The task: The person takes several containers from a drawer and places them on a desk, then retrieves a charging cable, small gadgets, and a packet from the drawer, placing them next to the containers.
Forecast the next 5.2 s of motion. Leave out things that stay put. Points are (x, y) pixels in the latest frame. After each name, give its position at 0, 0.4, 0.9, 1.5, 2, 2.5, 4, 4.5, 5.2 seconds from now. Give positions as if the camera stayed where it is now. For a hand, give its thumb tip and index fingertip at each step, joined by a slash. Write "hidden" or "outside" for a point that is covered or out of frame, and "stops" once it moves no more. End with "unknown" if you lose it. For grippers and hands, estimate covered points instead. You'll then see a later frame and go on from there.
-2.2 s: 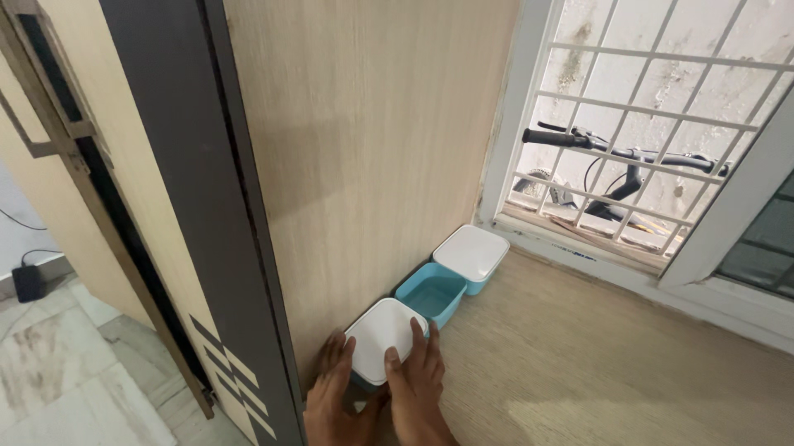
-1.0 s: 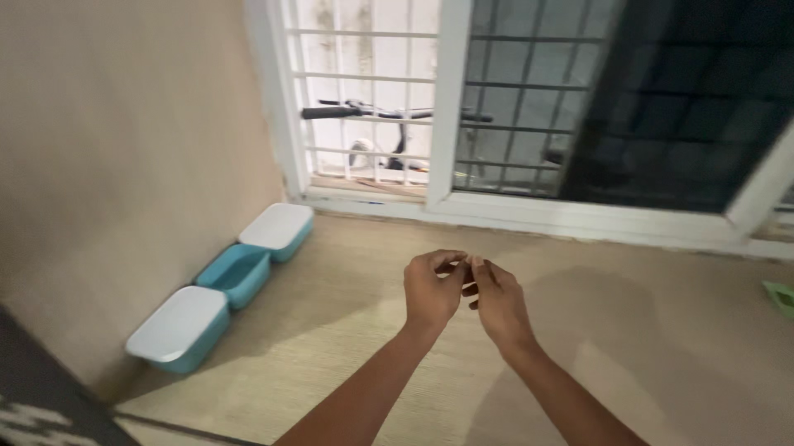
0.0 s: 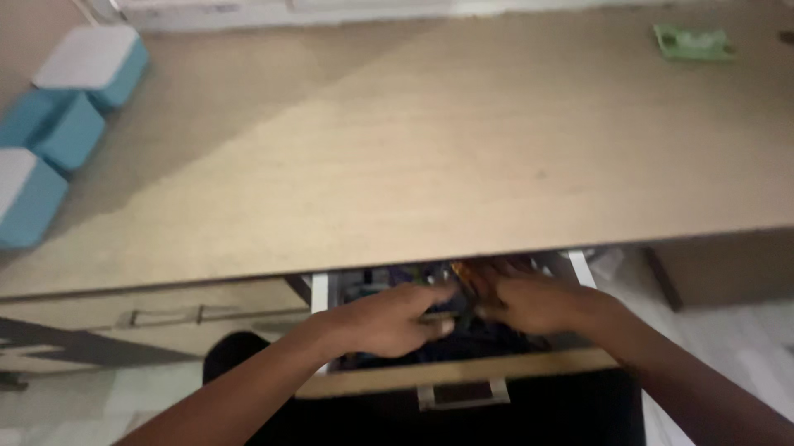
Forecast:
white plastic container lid: hidden hidden hidden hidden hidden hidden hidden (447, 300) (478, 320)
orange paper packet: (478, 273) (478, 273) (475, 270) (484, 276) (496, 316) (514, 344) stops
left hand: (447, 325)/(448, 307) (456, 251)/(446, 239) (444, 272)/(441, 262) (438, 292)/(441, 269) (428, 278)/(421, 272) (404, 277)/(400, 263) (397, 302)/(398, 282) (454, 276)/(436, 264) (439, 270)/(442, 293)
right hand: (482, 313)/(477, 283) (463, 324)/(465, 265) (497, 300)/(509, 258) (497, 292)/(510, 272) (520, 319)/(506, 305) (448, 227)/(458, 209) (423, 317)/(416, 310) (440, 301)/(452, 297) (510, 308)/(505, 295)

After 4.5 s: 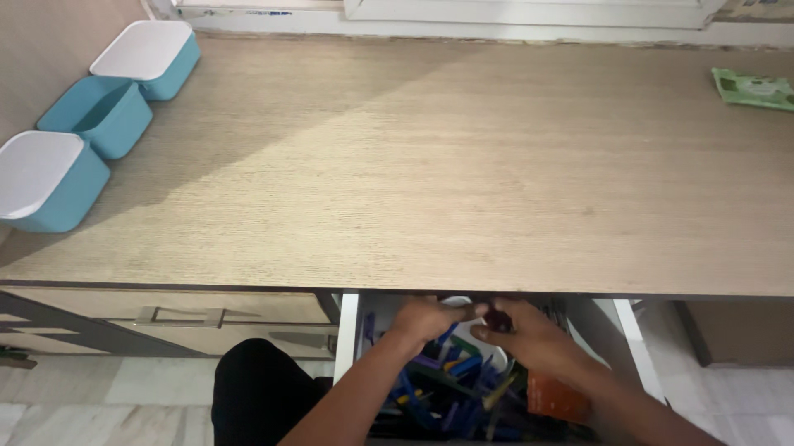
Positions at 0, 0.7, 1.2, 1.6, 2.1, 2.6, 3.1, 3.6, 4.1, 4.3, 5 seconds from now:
white plastic container lid: (478, 332) (511, 357) (519, 337) (472, 283) (335, 187) (172, 131) (110, 105) (98, 95) (78, 102) stops
left hand: (488, 308)/(466, 292) (478, 301)/(473, 323) (483, 361)/(491, 320) (411, 290)/(415, 246) (256, 193)/(249, 168) (88, 148)/(67, 118) (13, 109)/(25, 102) (7, 94)/(22, 93) outside (290, 2)/outside (512, 357)/(499, 339)
right hand: (471, 332)/(481, 329) (548, 349)/(542, 334) (564, 357)/(560, 342) (519, 319)/(518, 296) (348, 170)/(366, 145) (156, 106)/(181, 89) (80, 79)/(112, 68) (58, 57)/(108, 47) outside outside (553, 357)/(554, 347)

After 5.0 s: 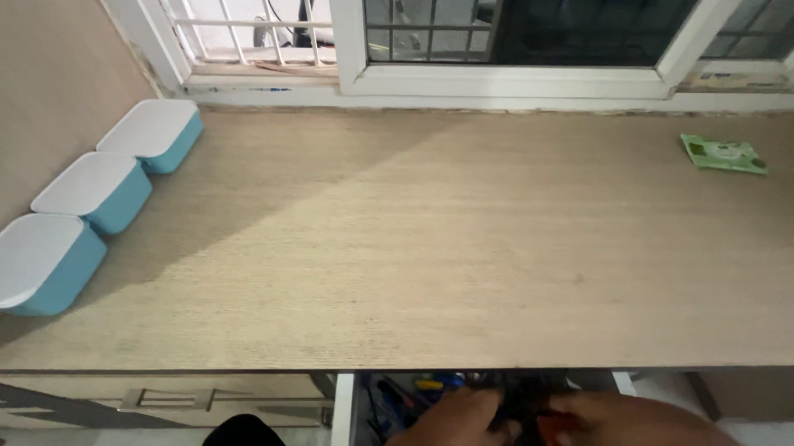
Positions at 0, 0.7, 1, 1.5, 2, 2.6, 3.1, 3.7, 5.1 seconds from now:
dark blue earbuds case: hidden hidden (535, 390) (541, 419) (540, 423) (535, 397) (418, 273) (252, 193) (228, 124)
left hand: (515, 433)/(501, 410) (473, 370)/(468, 344) (469, 391)/(465, 354) (494, 401)/(494, 353) (505, 425)/(508, 395) (507, 422)/(497, 407) (378, 280)/(378, 279) (211, 196)/(202, 182) (242, 185)/(229, 165)
right hand: (557, 430)/(558, 415) (518, 378)/(520, 356) (530, 413)/(524, 370) outside/(537, 410) outside/(540, 402) (531, 414)/(532, 375) (402, 294)/(417, 246) (221, 199)/(234, 174) (263, 205)/(249, 171)

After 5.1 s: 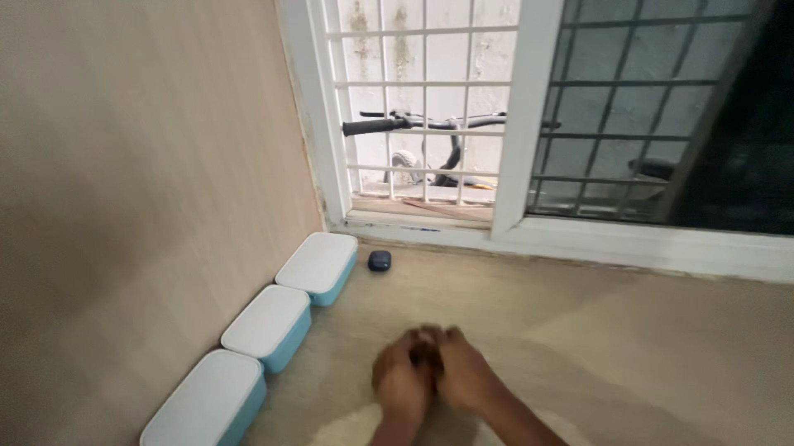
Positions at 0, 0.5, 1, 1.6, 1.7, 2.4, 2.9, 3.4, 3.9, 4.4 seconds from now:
left hand: (423, 349)/(413, 326) outside outside outside outside outside outside outside outside outside
right hand: (436, 370)/(425, 329) outside outside outside outside outside outside outside outside outside

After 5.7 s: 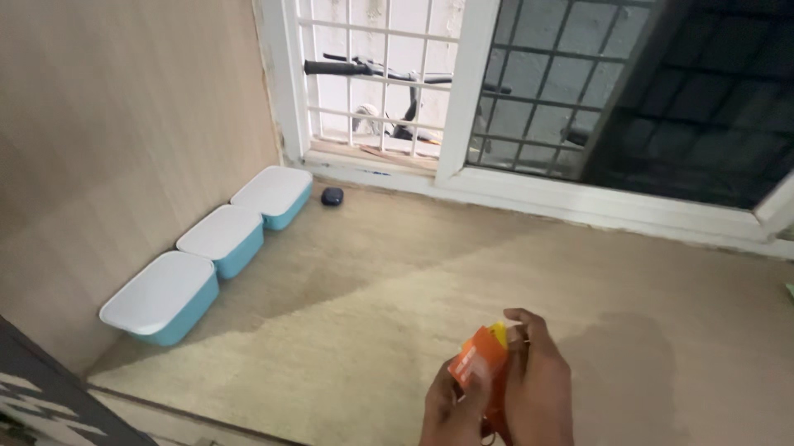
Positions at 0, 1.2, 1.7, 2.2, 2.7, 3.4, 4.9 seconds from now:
orange paper packet: (481, 357) (360, 226) (355, 212) (340, 212) (350, 211) stops
left hand: (458, 351)/(476, 348) (303, 212)/(298, 214) (294, 200)/(286, 200) (301, 199)/(290, 197) (316, 204)/(290, 204) (387, 284)/(371, 265) outside
right hand: (515, 328)/(510, 316) (359, 222)/(377, 212) (348, 206)/(361, 199) (334, 205)/(348, 197) (343, 231)/(365, 212) (396, 326)/(429, 275) outside

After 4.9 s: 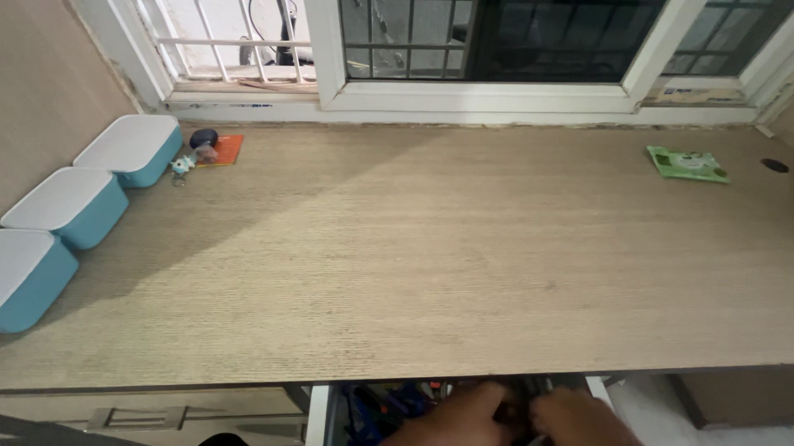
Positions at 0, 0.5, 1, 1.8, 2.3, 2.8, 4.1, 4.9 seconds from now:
small white square card: hidden (465, 303) (319, 232) (214, 154) (195, 151) (195, 154) (222, 168) (222, 168)
left hand: (517, 436)/(515, 409) (449, 297)/(446, 303) (276, 237)/(267, 221) (167, 150)/(149, 135) (169, 151)/(161, 143) (168, 156)/(157, 130) (421, 224)/(420, 223) (483, 389)/(484, 364)
right hand: (534, 436)/(536, 427) (489, 300)/(491, 298) (341, 234)/(342, 230) (215, 149)/(222, 148) (196, 148)/(209, 147) (194, 130)/(214, 157) (455, 325)/(454, 329) outside

